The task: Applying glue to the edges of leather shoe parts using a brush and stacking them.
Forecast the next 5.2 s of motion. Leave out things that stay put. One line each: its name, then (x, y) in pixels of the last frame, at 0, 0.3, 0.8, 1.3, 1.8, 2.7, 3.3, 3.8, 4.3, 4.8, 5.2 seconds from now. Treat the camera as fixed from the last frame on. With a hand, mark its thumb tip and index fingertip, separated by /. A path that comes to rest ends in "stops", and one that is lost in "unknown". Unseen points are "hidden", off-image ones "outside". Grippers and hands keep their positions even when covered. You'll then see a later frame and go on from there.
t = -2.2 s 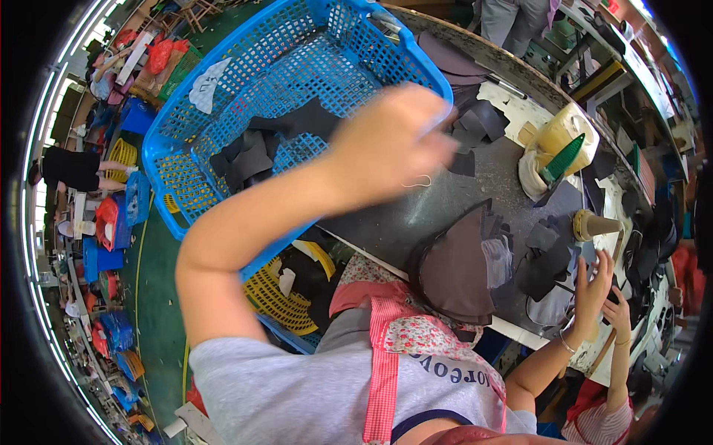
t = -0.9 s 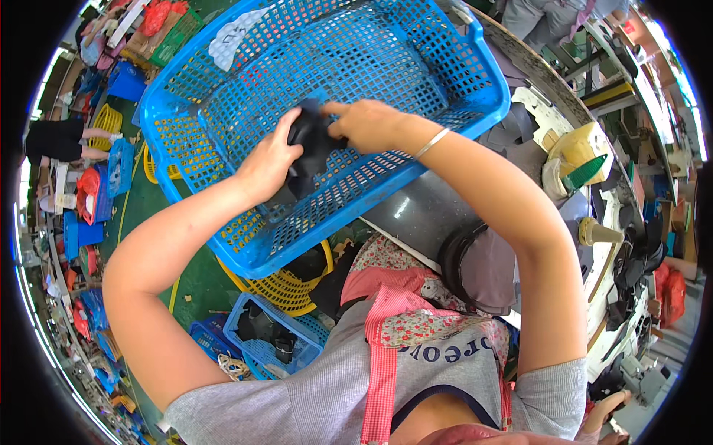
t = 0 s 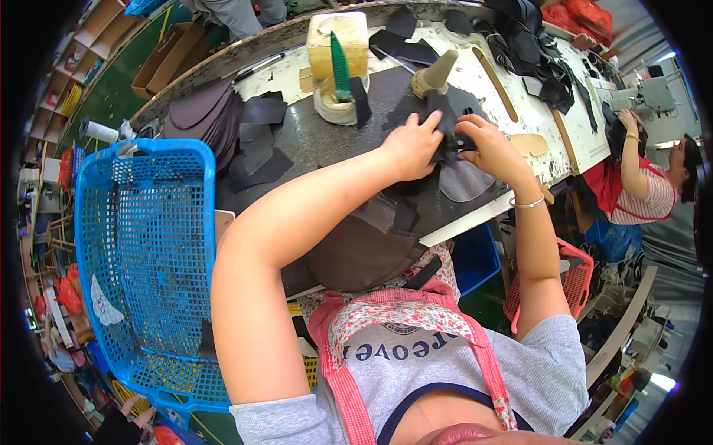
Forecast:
bunch of black leather pieces: (448, 131) (448, 140) (393, 138) stops
small black leather piece: (207, 338) (210, 337) (213, 335) (216, 333) (233, 236) hidden hidden hidden hidden hidden hidden
black leather tab: (360, 100) (360, 100) (388, 89) (488, 59) (478, 158) (432, 202) (373, 224) (371, 224) (364, 222) stops
brown leather shoe upper: (356, 247) (356, 247) (356, 247) (356, 247) (356, 247) (364, 254) (372, 263) (372, 263) (359, 258) (342, 254) (342, 254)
left hand: (428, 166)/(434, 135) (425, 173)/(430, 136) (226, 266)/(214, 260) (220, 343)/(203, 323) (254, 243)/(239, 227) (359, 256)/(338, 236) (350, 225)/(345, 233) (351, 227)/(343, 236) (337, 256)/(300, 242) (297, 180)/(274, 161) (273, 148)/(251, 124)
right hand: (463, 151)/(463, 139) (478, 150)/(483, 141) (386, 101)/(395, 98) (488, 78)/(489, 72) (482, 136)/(491, 118) (441, 208)/(446, 207) (395, 231)/(407, 237) (393, 232)/(406, 237) (416, 111)/(439, 100) (330, 67)/(354, 40) (305, 104)/(309, 81)

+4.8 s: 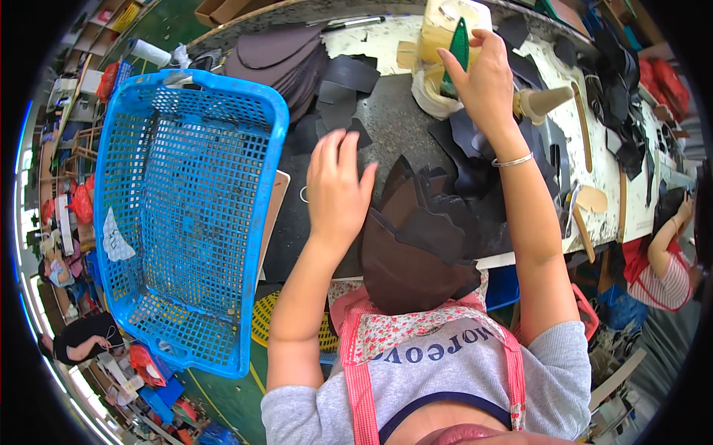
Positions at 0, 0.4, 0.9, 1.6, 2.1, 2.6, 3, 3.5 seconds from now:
green glue brush: (456, 56) (456, 56) (456, 56) (456, 56) (456, 60) (501, 63) (508, 62) (492, 145)
yellow glue container with cup: (449, 53) (449, 53) (449, 53) (449, 53) (447, 48) (479, 47) (484, 70) (484, 70)
small pile of dark leather scraps: (340, 100) (343, 94) (352, 100) (510, 36) (542, 47) stops
black leather tab: (430, 234) (430, 234) (430, 234) (425, 227) (389, 170) (369, 77) (375, 71) (375, 71)
brown leather shoe upper: (408, 270) (408, 270) (408, 270) (407, 267) (375, 218) (363, 125) (415, 93) (415, 93)
left hand: (371, 163)/(353, 135) (348, 114)/(331, 82) (360, 111)/(331, 82) (388, 250)/(354, 215) (340, 179)/(326, 165) (335, 92)/(308, 84) (409, 244)/(378, 198) (399, 244)/(374, 200)
right hand: (443, 52)/(477, 33) (405, 82)/(417, 59) (366, 128)/(356, 87) (496, 27)/(523, 34) (438, 45)/(451, 20) (487, 46)/(496, 28) (504, 57)/(518, 49) (498, 140)/(500, 137)

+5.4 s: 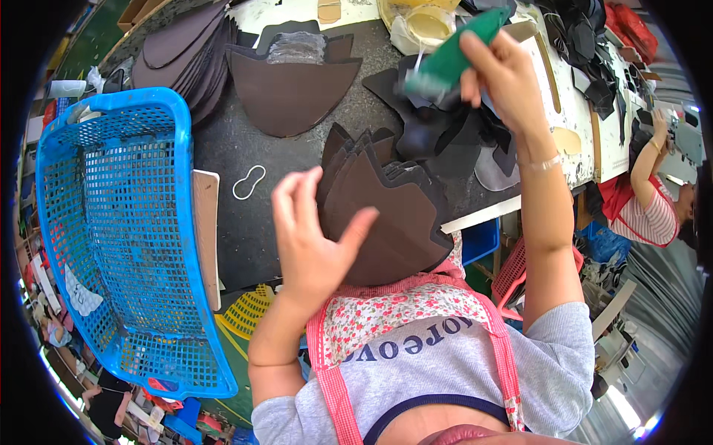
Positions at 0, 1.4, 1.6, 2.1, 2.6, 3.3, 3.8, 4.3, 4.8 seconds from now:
green glue brush: (451, 58) (448, 172) (446, 204) (475, 211) (291, 115) (301, 103) outside (440, 21) (440, 21)
bunch of black leather pieces: (429, 115) (429, 115) (429, 115) (429, 115) (429, 115) (429, 115) (429, 115) (427, 104) (450, 109)
left hand: (355, 200)/(309, 158) (325, 208)/(278, 173) (367, 221)/(326, 182) (368, 220)/(326, 182) (290, 201)/(273, 183) (296, 200)/(277, 180) (316, 228)/(316, 219) (400, 118)/(409, 100) (410, 109)/(413, 104)
right hand: (460, 45)/(460, 52) (422, 184)/(440, 166) (422, 216)/(441, 199) (451, 215)/(475, 205) (286, 139)/(299, 113) (304, 117)/(330, 93) outside (429, 110)/(436, 93) (495, 163)/(510, 161)

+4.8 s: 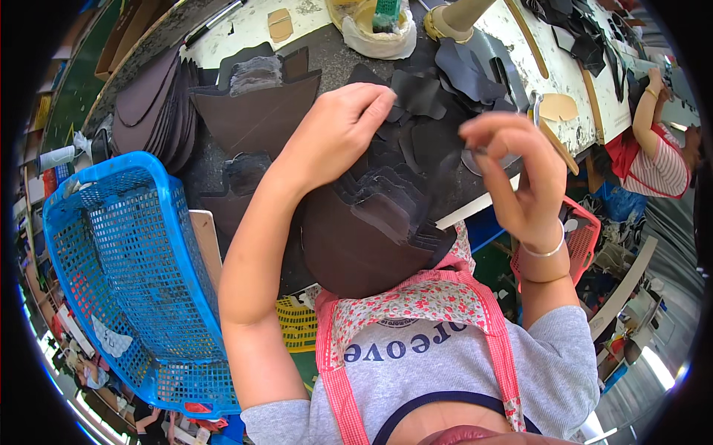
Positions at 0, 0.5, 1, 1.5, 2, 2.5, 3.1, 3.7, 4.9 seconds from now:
brown leather shoe upper: (226, 211) (226, 211) (226, 211) (226, 211) (226, 211) (254, 214) (359, 275) (364, 269) (371, 268)
black leather tab: (384, 113) (388, 217) (390, 215) (391, 216) (391, 209) (391, 209) hidden hidden hidden
black leather tab: hidden (432, 151) (432, 151) (432, 151) (435, 148) (471, 148) (385, 241) (354, 216) (389, 220)
left hand: (378, 112)/(382, 105) (364, 205)/(352, 208) (365, 201)/(350, 211) (366, 201)/(352, 211) (316, 210)/(302, 231) (260, 242)/(249, 217) (364, 264)/(348, 243) (327, 232)/(323, 244) (349, 249)/(310, 231)
right hand: (474, 157)/(489, 153) (412, 230)/(415, 232) (411, 223)/(416, 229) (411, 222)/(417, 228) (443, 185)/(445, 166) (486, 155)/(480, 137) (383, 249)/(385, 202) (380, 203)/(401, 184) (419, 222)/(431, 209)

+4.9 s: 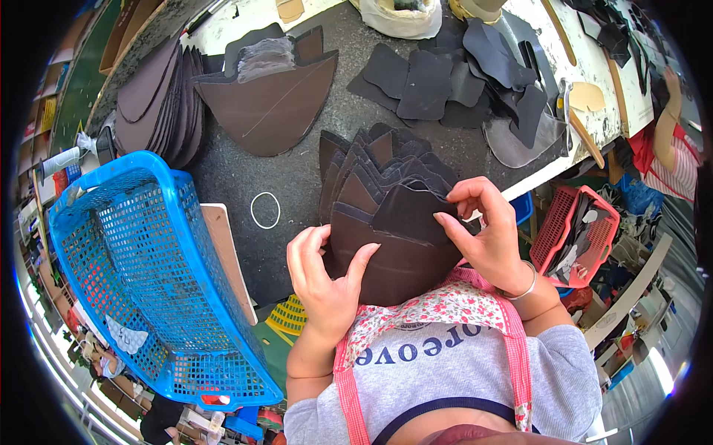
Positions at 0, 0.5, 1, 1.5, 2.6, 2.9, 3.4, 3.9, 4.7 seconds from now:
green glue brush: (405, 3) (405, 3) outside outside stops
brown leather shoe upper: (271, 109) (271, 109) (271, 109) (271, 109) (371, 262) (391, 322) stops
brown leather shoe upper: (392, 265) (295, 169) (267, 105) (230, 89) (189, 109) (251, 100) (230, 141) (295, 132) (280, 192)
black leather tab: (412, 215) (286, 81) (252, 53) (241, 54) hidden hidden hidden hidden hidden
left hand: (370, 244)/(329, 227) (241, 151)/(221, 132) (310, 167)/(276, 147) (231, 126)/(218, 114) (163, 163)/(160, 142) (233, 191)/(215, 158) (199, 221)/(212, 150) (203, 244)/(193, 163) (296, 216)/(252, 160)
right hand: (443, 217)/(457, 204) outside outside (337, 73)/(336, 59) (422, 251)/(428, 226) (274, 306)/(191, 178) (204, 285)/(139, 148) (217, 338)/(133, 237) unknown

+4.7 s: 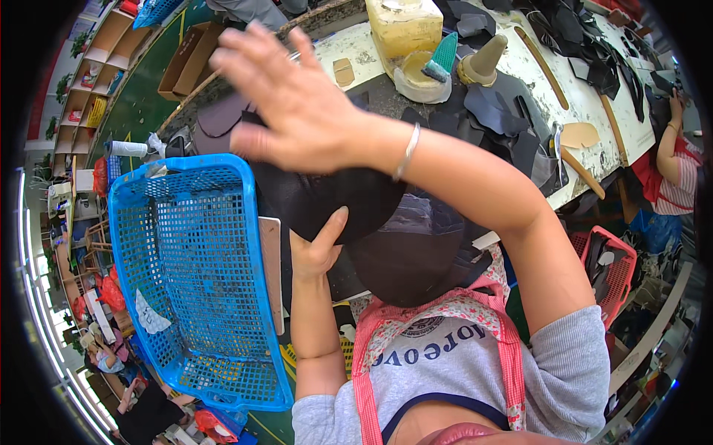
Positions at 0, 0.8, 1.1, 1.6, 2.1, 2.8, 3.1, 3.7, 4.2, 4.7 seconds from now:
green glue brush: (442, 56) (442, 56) (442, 56) (442, 56) (442, 56) (442, 56) (438, 67) (455, 119) (444, 224) (475, 220)
brown leather shoe upper: (403, 265) (403, 265) (403, 265) (403, 265) (403, 265) (406, 247) (396, 263) (333, 157) stops
brown leather shoe upper: (332, 200) (336, 134) (334, 142) (334, 142) (334, 142) (334, 142) (334, 142) hidden hidden hidden
black leather tab: hidden (440, 142) (442, 129) (413, 220) (405, 222) (404, 219) (402, 222) (331, 117) stops
left hand: (342, 217)/(317, 175) (365, 146)/(354, 125) (406, 149)/(409, 139) (394, 221)/(384, 226) (380, 222)/(373, 229) (379, 225)/(356, 215) (368, 268)/(336, 257) (343, 202)/(319, 186) (416, 283)/(407, 257) (414, 276)/(401, 251)
right hand: (228, 160)/(215, 68) (444, 161)/(440, 149) (454, 135)/(446, 125) (426, 221)/(425, 190) (423, 224)/(438, 200) (436, 184)/(456, 160) (439, 51)/(456, 60) (463, 115)/(465, 116) (443, 247)/(450, 222) (464, 238)/(478, 220)

